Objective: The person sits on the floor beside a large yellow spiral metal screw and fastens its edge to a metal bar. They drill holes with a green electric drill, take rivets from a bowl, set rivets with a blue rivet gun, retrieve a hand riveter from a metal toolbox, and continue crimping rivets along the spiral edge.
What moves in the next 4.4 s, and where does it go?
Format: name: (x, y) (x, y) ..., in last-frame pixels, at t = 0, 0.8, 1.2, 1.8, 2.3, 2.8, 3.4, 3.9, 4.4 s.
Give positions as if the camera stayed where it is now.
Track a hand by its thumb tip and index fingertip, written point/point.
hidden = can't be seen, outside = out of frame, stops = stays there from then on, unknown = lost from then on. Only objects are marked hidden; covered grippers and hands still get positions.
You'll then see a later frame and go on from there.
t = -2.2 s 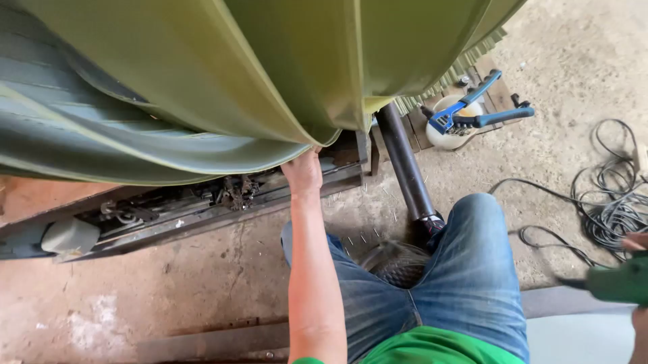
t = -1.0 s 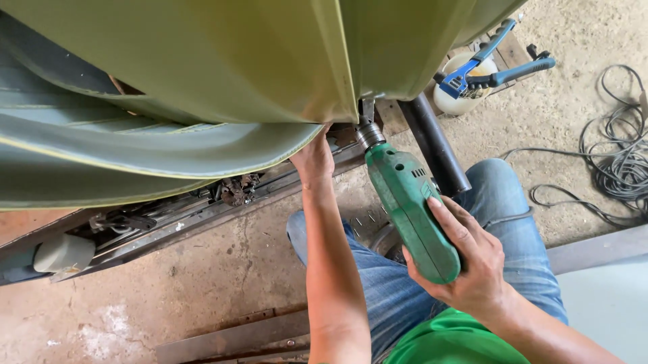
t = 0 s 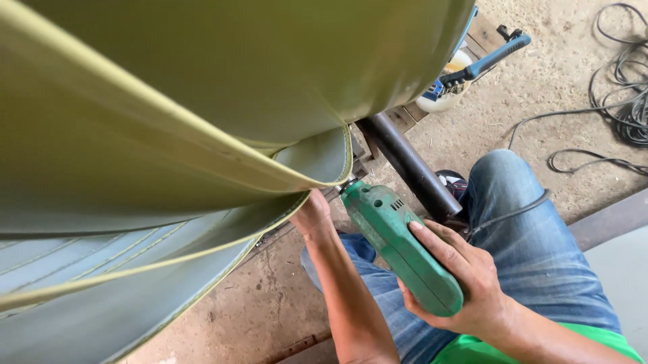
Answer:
green electric drill: (402, 246) (394, 217) (401, 214) (390, 219) (410, 234) (531, 306) (532, 258) stops
blue rivet gun: (461, 77) (461, 77) (461, 77) (461, 77) (461, 77) (461, 77) (461, 77) (390, 87) (513, 37)
left hand: (296, 179)/(290, 169) (311, 181)/(297, 172) (317, 206)/(301, 195) (301, 174)/(281, 164) (298, 169)/(273, 168) (266, 160)/(228, 156) (247, 182)/(225, 167) (242, 183)/(222, 166) (248, 180)/(224, 162)
right hand: (402, 281)/(416, 226) (401, 270)/(414, 216) (401, 269)/(415, 215) (389, 269)/(401, 214) (400, 280)/(414, 225) (566, 348)/(516, 300) (452, 136)/(448, 109) (401, 105)/(384, 92) (469, 199)/(434, 159)

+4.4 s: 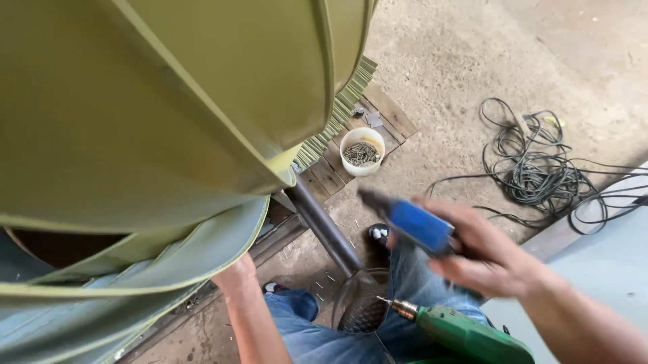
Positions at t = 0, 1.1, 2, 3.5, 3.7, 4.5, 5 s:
blue rivet gun: (423, 226) (209, 263) (247, 251) (281, 243) (280, 242) (245, 260) (264, 254)
left hand: (218, 228)/(194, 208) (268, 200)/(259, 191) (271, 197)/(275, 190) (277, 214)/(272, 194) (280, 212)/(282, 207) (316, 221)/(285, 197) (318, 222)/(292, 204)
right hand: (428, 263)/(397, 220) (294, 228)/(304, 216) (299, 219)/(302, 204) (304, 236)/(308, 218) (307, 232)/(314, 216) (324, 251)/(329, 208) (319, 247)/(320, 219)

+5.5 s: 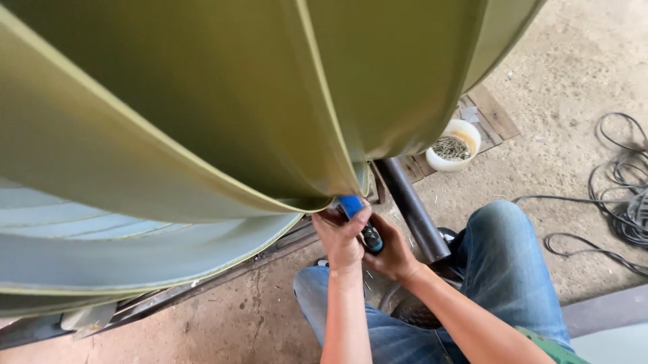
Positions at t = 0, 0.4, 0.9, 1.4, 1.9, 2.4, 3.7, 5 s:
blue rivet gun: (358, 215) (356, 217) (349, 208) (383, 275) (379, 275) (385, 290) hidden (403, 191)
left hand: (366, 207)/(338, 182) (362, 206)/(331, 182) (350, 200)/(320, 178) (317, 210)/(314, 178) (327, 188)/(323, 170) (365, 331)/(356, 307) unknown
right hand: (355, 247)/(358, 209) (364, 256)/(368, 205) (346, 229)/(354, 197) (359, 311)/(361, 292) (374, 324)/(369, 301) (379, 316)/(361, 294) (420, 79)/(421, 75) (441, 174)/(434, 164)

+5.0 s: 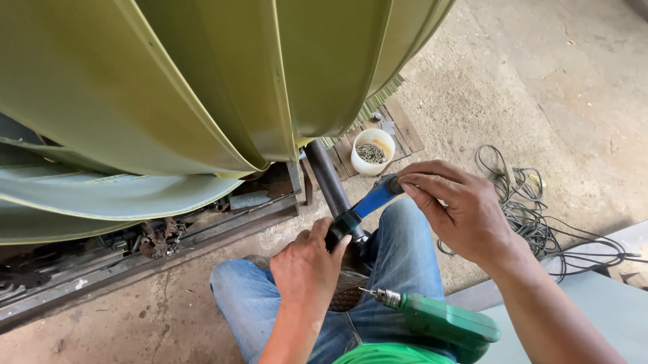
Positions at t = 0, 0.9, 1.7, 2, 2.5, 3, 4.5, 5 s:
blue rivet gun: (367, 205) (368, 202) (370, 207) (375, 210) (344, 240) (336, 242) (352, 257) (388, 282)
small metal rivet: hidden hidden hidden hidden (419, 212) (383, 224) (344, 212) (300, 249)
left hand: (347, 238)/(326, 218) (362, 235)/(332, 225) (358, 268)/(329, 264) (364, 268)/(330, 258) (315, 279)/(296, 260) (307, 284)/(286, 263) (339, 313)/(300, 278) (299, 264)/(311, 282)
right hand: (408, 188)/(403, 180) (446, 183)/(429, 182) (368, 236)/(356, 233) (365, 234)/(347, 237) (427, 219)/(424, 206) (393, 221)/(385, 214) (344, 288)/(336, 277) (385, 335)/(386, 319)

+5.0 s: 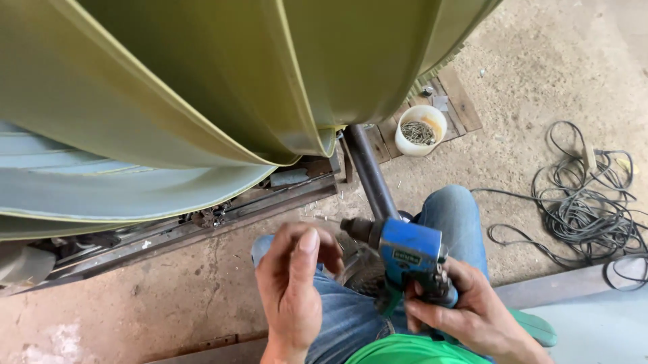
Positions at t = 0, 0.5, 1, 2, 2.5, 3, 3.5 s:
green electric drill: (529, 326) (529, 326) (529, 326) (529, 326) (470, 262) (533, 146) (448, 122)
blue rivet gun: (413, 258) (397, 315) (436, 276) (397, 116) stops
left hand: (317, 233)/(330, 252) (189, 228)/(220, 246) (109, 176)/(129, 192) (312, 254)/(305, 248) (439, 287)/(448, 255) (487, 179)/(499, 157) (416, 170)/(406, 161)
right hand: (407, 310)/(411, 295) (395, 342)/(387, 318) (452, 301)/(447, 282) (404, 168)/(408, 147) (485, 295)/(464, 273) (498, 172)/(498, 163) (424, 135)/(441, 134)

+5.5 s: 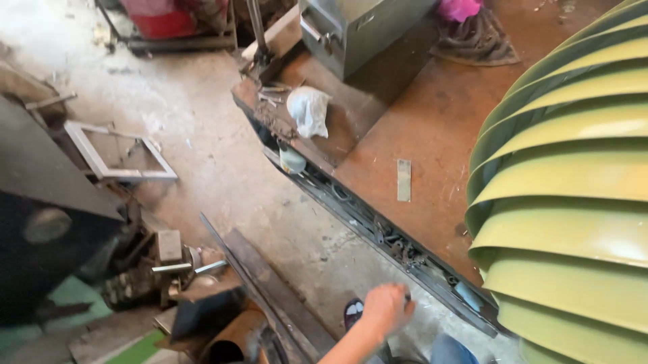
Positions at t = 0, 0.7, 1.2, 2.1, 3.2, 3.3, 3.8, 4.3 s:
metal toolbox lid: (364, 15) (364, 15) outside outside outside outside outside outside
left hand: (414, 304)/(403, 299) (309, 14)/(294, 20) outside (356, 12)/outside outside outside outside outside
right hand: (477, 360)/(489, 338) (352, 152)/(369, 143) outside outside outside outside outside outside

